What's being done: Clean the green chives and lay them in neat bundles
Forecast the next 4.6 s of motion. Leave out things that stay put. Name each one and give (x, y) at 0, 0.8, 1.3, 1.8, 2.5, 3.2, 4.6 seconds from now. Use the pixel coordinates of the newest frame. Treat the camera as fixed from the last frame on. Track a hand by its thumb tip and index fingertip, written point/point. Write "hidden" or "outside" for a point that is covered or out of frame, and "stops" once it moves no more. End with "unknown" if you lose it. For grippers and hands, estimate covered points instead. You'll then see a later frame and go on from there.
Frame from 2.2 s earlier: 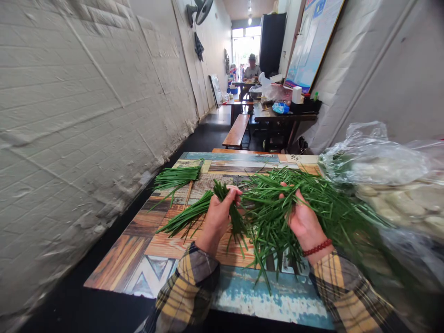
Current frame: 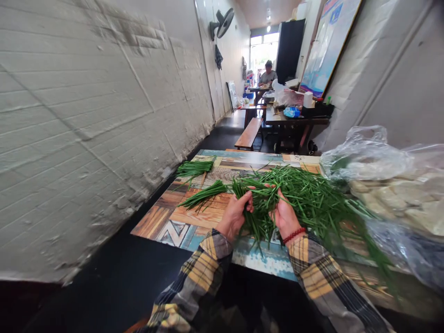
aligned bunch of green chives: (247, 206) (225, 214) (230, 212) (233, 213) (248, 214) (249, 210) hidden
left hand: (254, 193)/(254, 191) (228, 197)/(226, 202) (237, 196)/(233, 199) (242, 194)/(240, 197) (258, 194)/(251, 193) (255, 189)/(251, 189) unknown

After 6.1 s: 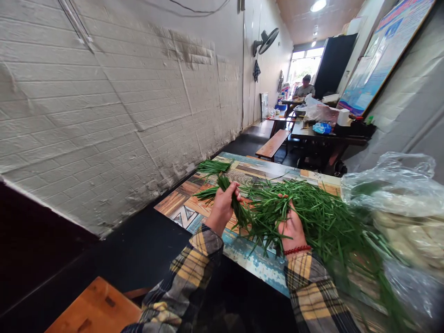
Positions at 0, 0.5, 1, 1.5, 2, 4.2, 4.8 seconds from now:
aligned bunch of green chives: (234, 200) (250, 206) (223, 194) (246, 216) (251, 207) (241, 201) (239, 194)
left hand: (239, 183)/(238, 187) (259, 187)/(256, 192) (224, 178)/(223, 180) (261, 200)/(259, 206) (259, 189)/(260, 190) (248, 184)/(245, 191) (252, 187)/(250, 188)
right hand: (289, 199)/(285, 198) (287, 197)/(284, 197) (288, 201)/(287, 198) (289, 198)/(289, 197) (286, 200)/(283, 197) (279, 196)/(273, 196) (274, 199)/(272, 200)

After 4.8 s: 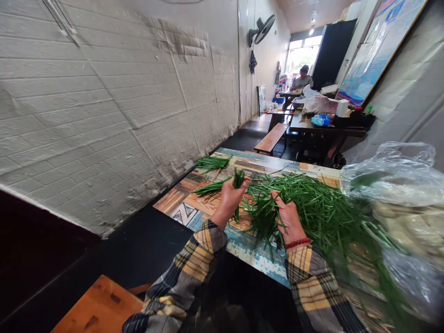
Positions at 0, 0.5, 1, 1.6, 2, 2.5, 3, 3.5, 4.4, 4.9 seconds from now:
aligned bunch of green chives: (237, 190) (256, 201) (234, 197) (255, 200) (241, 200) (251, 200) (231, 200) (243, 198) (238, 200) (226, 196)
loose tangled handful of green chives: (269, 208) (270, 207) (277, 204) (275, 204) (276, 204) (275, 204) (278, 207) (268, 216) (269, 211) (280, 205)
left hand: (250, 182)/(248, 183) (261, 195)/(256, 201) (244, 184)/(245, 189) (268, 199)/(266, 199) (257, 191)/(255, 197) (267, 197)/(263, 201) (243, 189)/(240, 193) (258, 191)/(256, 194) (250, 191)/(250, 188) (236, 181)/(237, 181)
right hand: (273, 193)/(271, 194) (276, 193)/(273, 191) (288, 189)/(283, 190) (286, 190)/(280, 190) (287, 190)/(285, 190) (284, 190)/(281, 190) (290, 191)/(287, 192) (264, 198)/(266, 213) (271, 193)/(267, 197) (293, 189)/(285, 187)

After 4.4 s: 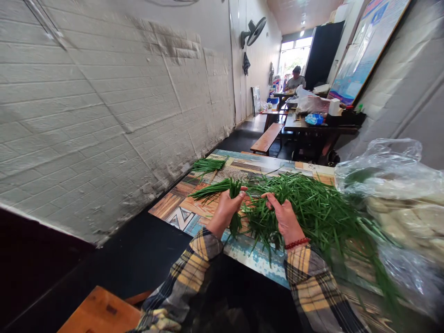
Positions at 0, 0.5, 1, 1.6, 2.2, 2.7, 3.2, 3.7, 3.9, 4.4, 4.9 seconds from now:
aligned bunch of green chives: (235, 203) (222, 199) (233, 203) (251, 202) (227, 200) (229, 199) (247, 202) (229, 188) (213, 184) (208, 186) (214, 191)
loose tangled handful of green chives: (266, 212) (277, 206) (282, 201) (281, 201) (272, 205) (272, 207) (271, 207) (279, 204) (282, 202) (279, 207) (279, 207)
left hand: (247, 193)/(247, 190) (232, 184)/(233, 183) (247, 196)/(245, 197) (262, 200)/(259, 204) (240, 191)/(237, 195) (242, 187)/(241, 191) (263, 201)/(262, 194) (236, 175)/(239, 179) (217, 168)/(221, 173) (220, 177)/(216, 179) (220, 197)/(218, 185)
right hand: (267, 194)/(264, 198) (289, 189)/(282, 187) (299, 193)/(290, 185) (294, 189)/(286, 185) (283, 189)/(279, 184) (278, 191)/(276, 189) (275, 192)/(276, 189) (292, 190)/(283, 187) (302, 192)/(288, 186) (299, 195)/(288, 191) (297, 194)/(287, 191)

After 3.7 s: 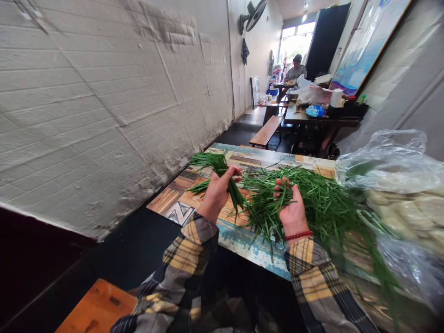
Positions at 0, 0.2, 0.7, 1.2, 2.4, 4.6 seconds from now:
aligned bunch of green chives: (229, 182) (212, 178) (207, 181) (213, 185) (208, 186) (208, 186)
loose tangled handful of green chives: (280, 198) (283, 196) (279, 200) (279, 201) (274, 199) (286, 187)
left hand: (235, 168)/(238, 173) (216, 162)/(220, 167) (219, 172)/(215, 173) (219, 192)/(216, 179) (239, 220)/(241, 216) (239, 213)/(242, 211)
right hand: (293, 184)/(284, 181) (303, 185)/(289, 180) (299, 188)/(288, 185) (298, 188)/(287, 185) (283, 194)/(275, 187) (307, 174)/(298, 181)

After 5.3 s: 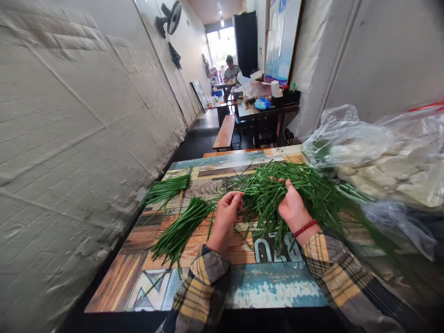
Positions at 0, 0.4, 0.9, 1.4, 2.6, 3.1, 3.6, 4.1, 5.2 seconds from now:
left hand: (243, 195)/(244, 197) (254, 201)/(254, 194) (235, 192)/(237, 190) (252, 199)/(253, 195) (250, 197)/(253, 194) (211, 187)/(216, 190) (248, 204)/(246, 209) (256, 212)/(259, 202) (226, 190)/(235, 193)
right hand: (286, 177)/(280, 182) (283, 180)/(277, 183) (284, 181)/(279, 183) (279, 182)/(274, 183) (278, 182)/(272, 184) (283, 183)/(277, 183) stops

